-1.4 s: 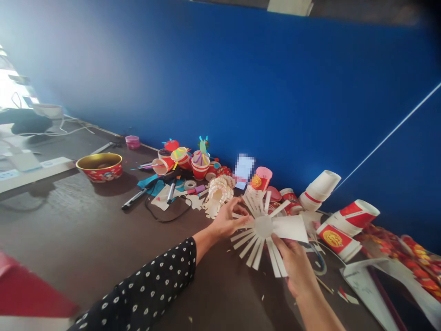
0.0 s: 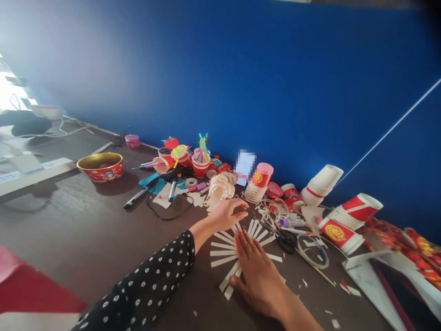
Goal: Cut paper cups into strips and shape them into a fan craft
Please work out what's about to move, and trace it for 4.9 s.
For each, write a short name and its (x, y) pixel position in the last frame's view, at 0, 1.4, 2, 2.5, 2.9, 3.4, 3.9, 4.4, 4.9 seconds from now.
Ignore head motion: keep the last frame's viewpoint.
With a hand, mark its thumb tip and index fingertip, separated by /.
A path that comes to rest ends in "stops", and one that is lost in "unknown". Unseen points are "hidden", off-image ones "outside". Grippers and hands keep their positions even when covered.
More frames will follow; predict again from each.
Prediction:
white paper cup cut into a fan of strips: (244, 250) (249, 257) (246, 251) (249, 248) (248, 250) (249, 247) (249, 243) stops
left hand: (246, 213)/(249, 209) (267, 286)/(276, 244) (273, 272)/(263, 226) (257, 250)/(267, 237) (256, 255)/(264, 237) (257, 250)/(259, 224) (250, 250)/(258, 229) unknown
right hand: (230, 278)/(234, 238) (287, 230)/(279, 216) (289, 230)/(279, 214) (288, 227)/(274, 215) (283, 230)/(270, 217) (250, 265)/(250, 242) (246, 282)/(249, 245) (249, 280)/(246, 247) (248, 267)/(249, 242)

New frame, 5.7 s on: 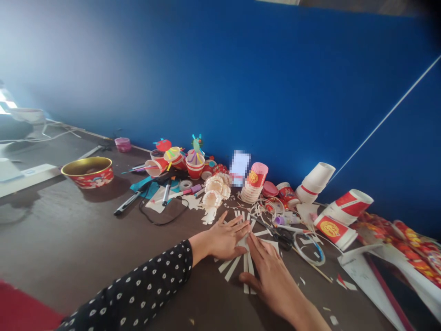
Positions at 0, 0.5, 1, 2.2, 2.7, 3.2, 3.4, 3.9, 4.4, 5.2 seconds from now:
right hand: (241, 274)/(246, 237) (249, 253)/(244, 237) (249, 263)/(245, 239) (251, 259)/(246, 239) (252, 251)/(244, 240) (251, 253)/(249, 235) (252, 260)/(246, 246) (253, 274)/(247, 253) (255, 257)/(249, 249) (276, 239)/(276, 223)

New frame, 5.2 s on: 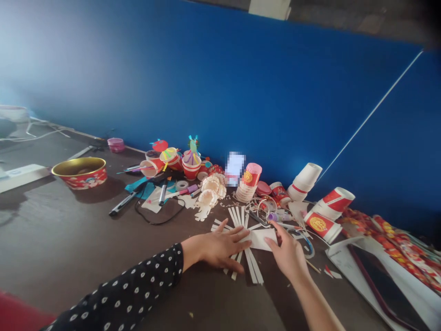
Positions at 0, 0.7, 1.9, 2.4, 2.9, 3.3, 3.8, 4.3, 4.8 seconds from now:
white paper cup cut into a fan of strips: (244, 241) (252, 233) (254, 233) (254, 230) (253, 233) (250, 233) stops
left hand: (247, 272)/(255, 240) (248, 232)/(240, 231) (256, 238)/(257, 222) (254, 218)/(250, 220) (266, 228)/(261, 219) (265, 225)/(258, 221) (263, 228)/(257, 220) unknown
right hand: (269, 234)/(270, 219) (286, 223)/(285, 214) (261, 234)/(255, 233) (265, 230)/(258, 230) (261, 232)/(256, 223) (259, 232)/(258, 221) (259, 234)/(259, 226) stops

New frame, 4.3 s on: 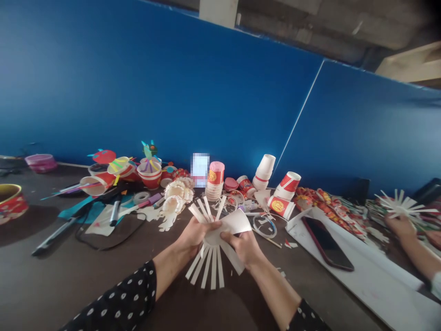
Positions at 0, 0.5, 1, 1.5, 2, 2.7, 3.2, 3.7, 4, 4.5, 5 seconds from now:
white paper cup cut into a fan of strips: (213, 234) (212, 234) (213, 231) (212, 228) (214, 226) (216, 226) (217, 228) (213, 232) (214, 228) (210, 225) (211, 226)
right hand: (220, 231)/(222, 222) (220, 230)/(220, 221) (220, 231)/(217, 223) (219, 231)/(217, 222) (222, 229)/(220, 221) (223, 229)/(217, 230) (223, 229)/(218, 223) (220, 233)/(214, 230) (222, 230)/(215, 229) (242, 214)/(236, 221) (245, 228)/(242, 217)

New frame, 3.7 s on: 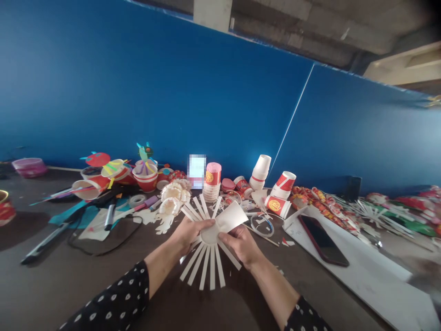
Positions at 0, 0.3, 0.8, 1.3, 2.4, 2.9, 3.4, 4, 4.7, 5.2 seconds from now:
white paper cup cut into a fan of strips: (210, 233) (212, 229) (208, 226) (208, 227) (201, 214) (198, 212) (198, 213) (202, 214) stops
black-handled scissors: hidden hidden hidden hidden (235, 231) (231, 237) (234, 239) (231, 239) stops
left hand: (216, 221)/(213, 217) (218, 222)/(218, 216) (213, 225)/(212, 210) (213, 229)/(214, 213) (205, 217)/(203, 212) (202, 214)/(202, 206) (201, 214)/(202, 210) (206, 215)/(205, 208) (207, 214)/(207, 212) (208, 216)/(210, 212)
right hand: (218, 233)/(212, 231) (219, 230)/(213, 230) (239, 213)/(233, 221) (242, 228)/(239, 217) (228, 230)/(230, 229) (226, 236)/(221, 234) (230, 237)/(225, 237) (226, 237)/(221, 237) stops

